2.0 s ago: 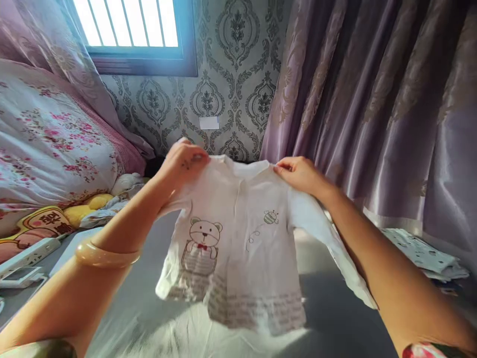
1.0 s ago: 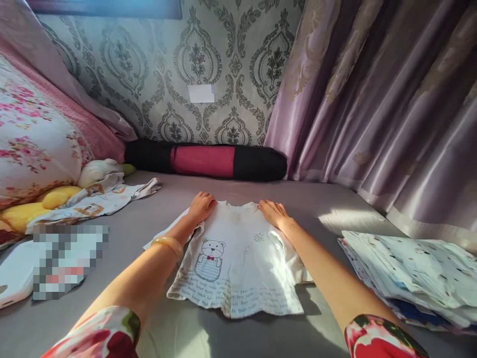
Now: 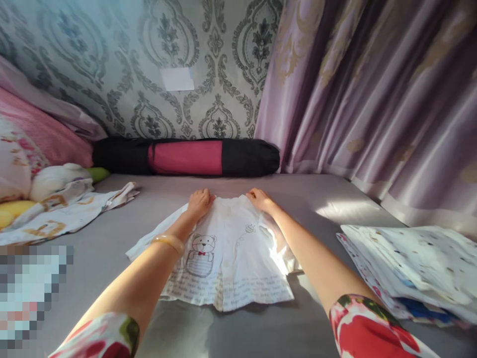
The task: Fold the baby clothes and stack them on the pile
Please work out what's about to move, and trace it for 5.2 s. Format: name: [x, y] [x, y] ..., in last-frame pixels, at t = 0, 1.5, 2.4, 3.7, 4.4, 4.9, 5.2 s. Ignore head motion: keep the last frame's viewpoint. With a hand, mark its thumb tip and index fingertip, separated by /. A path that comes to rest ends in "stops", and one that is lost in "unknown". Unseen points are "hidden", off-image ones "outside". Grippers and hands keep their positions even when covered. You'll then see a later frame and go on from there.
white baby shirt with bear print: [227, 251] [224, 241] [228, 244] [233, 242] [232, 242] stops
left hand: [214, 196]/[209, 196] [276, 221]/[265, 206] [186, 217]/[187, 215] [151, 241]/[141, 248] [123, 218]/[129, 216] [125, 217]/[114, 217] [141, 237]/[140, 239]
right hand: [248, 194]/[249, 198] [304, 218]/[304, 214] [246, 212]/[249, 200] [199, 208]/[206, 199] [192, 214]/[197, 201] [192, 212]/[198, 200] [237, 202]/[234, 196]

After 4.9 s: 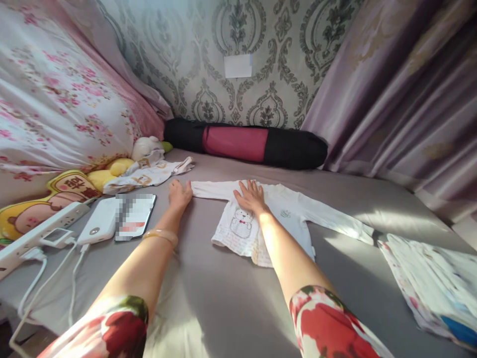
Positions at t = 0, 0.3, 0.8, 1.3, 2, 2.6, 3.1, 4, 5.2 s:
left hand: [188, 183]/[180, 182] [199, 200]/[197, 202] [223, 228]/[217, 232] [227, 232]/[217, 237] [229, 219]/[227, 217] [257, 235]/[257, 214] [253, 269]/[260, 246] [275, 246]/[271, 254] [284, 229]/[290, 225]
right hand: [235, 190]/[240, 182] [278, 190]/[274, 184] [312, 248]/[309, 250] [307, 253]/[311, 249] [294, 234]/[293, 229] [269, 229]/[270, 213] [266, 272]/[262, 245] [304, 242]/[292, 242] [330, 208]/[325, 206]

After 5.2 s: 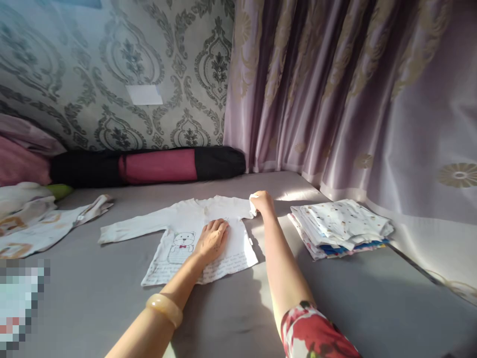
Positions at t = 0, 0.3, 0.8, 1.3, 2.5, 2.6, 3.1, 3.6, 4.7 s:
left hand: [225, 232]/[229, 226] [225, 226]/[228, 225] [237, 213]/[233, 204] [242, 215]/[238, 201] unknown
right hand: [254, 201]/[251, 201] [244, 194]/[245, 191] [265, 187]/[267, 184] [252, 182]/[253, 180] [198, 205]/[194, 212] [203, 205]/[197, 210] [205, 211]/[209, 204] [205, 211]/[207, 203] [216, 211]/[222, 202]

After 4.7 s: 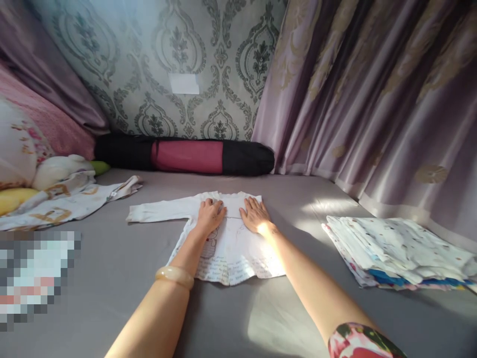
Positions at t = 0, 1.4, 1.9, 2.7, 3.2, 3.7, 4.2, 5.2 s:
left hand: [224, 208]/[222, 203] [214, 206]/[218, 204] [197, 197]/[200, 194] [161, 200]/[157, 198] [147, 209]/[128, 213] [148, 206]/[145, 206] [155, 178]/[150, 181] [224, 186]/[229, 190]
right hand: [241, 208]/[246, 199] [240, 197]/[245, 191] [235, 199]/[240, 193] [213, 203]/[215, 196] [201, 204]/[204, 195] [198, 202]/[197, 198] [180, 214]/[195, 195] [242, 189]/[226, 196]

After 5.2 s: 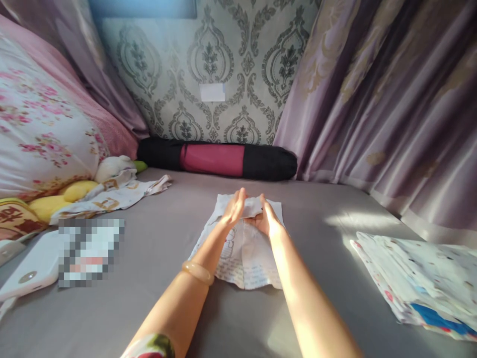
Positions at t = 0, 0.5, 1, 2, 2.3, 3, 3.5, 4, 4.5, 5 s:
left hand: [244, 191]/[249, 195] [222, 213]/[227, 199] [235, 204]/[238, 196] [239, 205]/[238, 198] [239, 210]/[240, 203] [239, 208]/[237, 202] [234, 206]/[230, 201] [234, 207]/[231, 203] [236, 214]/[229, 206] [237, 271]/[242, 250]
right hand: [262, 194]/[245, 200] [260, 208]/[260, 206] [251, 205]/[249, 197] [246, 209]/[245, 200] [244, 212]/[242, 204] [249, 209]/[249, 202] [256, 208]/[258, 201] [266, 207]/[270, 204] [261, 217]/[267, 208] [248, 263]/[248, 241]

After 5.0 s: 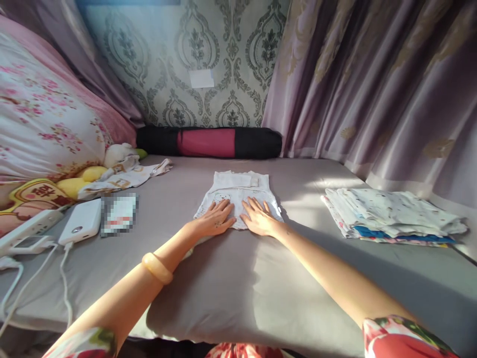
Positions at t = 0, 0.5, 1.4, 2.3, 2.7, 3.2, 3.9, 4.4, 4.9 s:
white baby shirt with bear print: [239, 199] [239, 199] [241, 199] [241, 183] stops
left hand: [234, 220]/[237, 208] [214, 212]/[215, 208] [200, 211]/[209, 204] [213, 176]/[215, 176] [216, 173]/[214, 180] [220, 173]/[217, 172] [241, 181]/[240, 177] [232, 179]/[228, 176] [223, 179]/[217, 175]
right hand: [242, 215]/[242, 202] [266, 219]/[259, 219] [284, 216]/[275, 215] [270, 180]/[265, 176] [270, 177]/[271, 176] [269, 174]/[270, 176] [244, 182]/[242, 177] [249, 180]/[253, 175] [259, 179]/[266, 176]

